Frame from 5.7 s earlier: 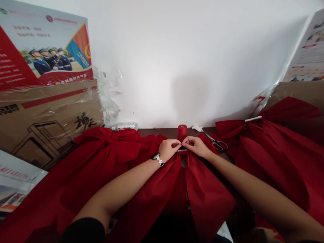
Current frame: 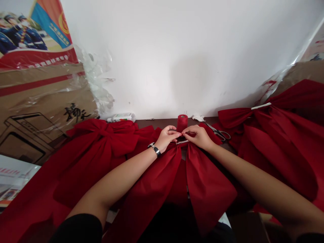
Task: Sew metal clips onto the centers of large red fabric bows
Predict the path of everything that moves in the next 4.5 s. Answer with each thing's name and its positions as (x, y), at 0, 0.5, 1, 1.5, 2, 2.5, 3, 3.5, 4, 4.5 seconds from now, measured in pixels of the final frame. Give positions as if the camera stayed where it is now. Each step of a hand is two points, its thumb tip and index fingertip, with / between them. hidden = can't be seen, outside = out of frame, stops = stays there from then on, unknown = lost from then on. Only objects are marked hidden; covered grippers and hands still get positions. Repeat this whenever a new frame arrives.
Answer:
red thread spool: (182, 123) (182, 123) (182, 123) (182, 123) (182, 123) (182, 123) (182, 123) (181, 124) (184, 123) (195, 118)
left hand: (181, 134)/(175, 130) (180, 134)/(175, 129) (179, 134)/(175, 129) (180, 134)/(175, 130) (183, 138)/(179, 134) (183, 134)/(180, 129) (182, 133)/(180, 136) (147, 106)/(146, 109) (141, 103)/(139, 106) (143, 106)/(143, 108)
right hand: (184, 134)/(183, 135) (185, 133)/(181, 134) (188, 133)/(180, 134) (186, 131)/(181, 131) (186, 130)/(185, 132) (185, 132)/(183, 133) (186, 131)/(185, 133) (181, 136)/(176, 130) (184, 135)/(178, 128) (194, 128)/(192, 120)

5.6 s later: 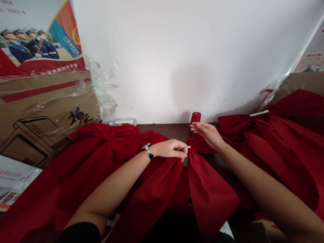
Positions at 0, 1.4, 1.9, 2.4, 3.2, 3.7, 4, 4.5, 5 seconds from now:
large red fabric bow with metal clip: (184, 156) (173, 147) (174, 149) (181, 152) (181, 153) (183, 156) stops
left hand: (188, 157)/(183, 159) (178, 133)/(174, 134) (178, 137)/(175, 136) (188, 147)/(178, 132) (186, 145)/(183, 134) (187, 148)/(186, 134) (187, 149)/(190, 138) (187, 148)/(189, 133) (189, 148)/(189, 132)
right hand: (197, 124)/(193, 124) (221, 114)/(219, 115) (191, 131)/(193, 132) (194, 128)/(199, 131) (194, 129)/(195, 129) (188, 134)/(189, 135) (187, 135)/(195, 138) (189, 133)/(195, 137) (190, 135)/(194, 138)

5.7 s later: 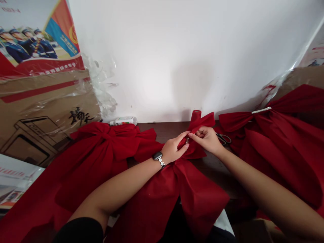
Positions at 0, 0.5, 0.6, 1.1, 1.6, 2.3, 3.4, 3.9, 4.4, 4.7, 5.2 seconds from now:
large red fabric bow with metal clip: (183, 154) (181, 154) (180, 154) (176, 150) (182, 154) (184, 150) (186, 157) (190, 156) (188, 158) (189, 155) (188, 155)
left hand: (187, 145)/(189, 132) (188, 146)/(185, 137) (187, 145)/(185, 133) (178, 139)/(179, 129) (183, 133)/(184, 130) (173, 124)/(176, 121) (185, 133)/(183, 131) (188, 140)/(184, 140) (188, 140)/(178, 146) (185, 138)/(179, 141) (183, 130)/(185, 129)
right hand: (189, 134)/(198, 139) (186, 138)/(188, 141) (186, 139)/(182, 135) (199, 125)/(201, 119) (188, 131)/(194, 135) (193, 129)/(201, 133) (186, 137)/(193, 140) (189, 136)/(192, 135) (186, 136)/(188, 139) (187, 134)/(192, 135) (184, 137)/(188, 137)

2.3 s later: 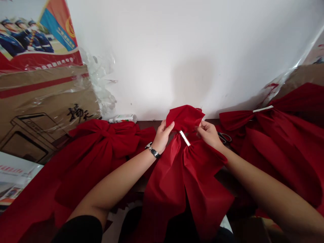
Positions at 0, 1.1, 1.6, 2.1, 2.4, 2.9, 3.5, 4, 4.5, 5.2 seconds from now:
large red fabric bow with metal clip: (184, 148) (185, 155) (190, 154) (188, 157) (189, 153) (188, 154) (188, 153) (189, 151) (188, 150) (189, 155)
left hand: (173, 122)/(176, 119) (185, 131)/(183, 129) (188, 138)/(184, 138) (188, 138)/(177, 144) (185, 137)/(179, 140) (183, 128)/(185, 127) (186, 133)/(186, 130) (195, 145)/(186, 130) (195, 145)/(182, 127) (194, 155)/(193, 139)
right hand: (193, 128)/(201, 132) (186, 136)/(193, 138) (189, 134)/(192, 133) (186, 134)/(188, 138) (187, 132)/(192, 133) (184, 135)/(188, 135) (186, 134)/(188, 134) (191, 129)/(191, 132) (190, 129)/(193, 132) (190, 132)/(189, 129)

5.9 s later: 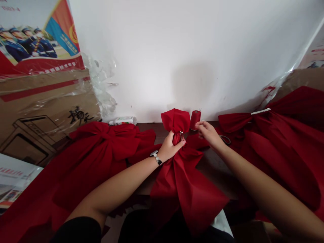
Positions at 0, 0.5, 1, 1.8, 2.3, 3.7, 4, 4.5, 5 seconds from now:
large red fabric bow with metal clip: (179, 148) (182, 151) (185, 152) (186, 155) (186, 155) (186, 156) (186, 156) (186, 156) (184, 153)
left hand: (185, 141)/(181, 133) (188, 144)/(186, 138) (190, 147)/(190, 143) (192, 151)/(191, 145) (192, 151)/(192, 146) (191, 151)/(191, 144) (192, 151)/(191, 146) (192, 152)/(190, 148) (189, 147)/(188, 143)
right hand: (195, 126)/(197, 126) (190, 133)/(191, 130) (189, 139)/(189, 138) unknown

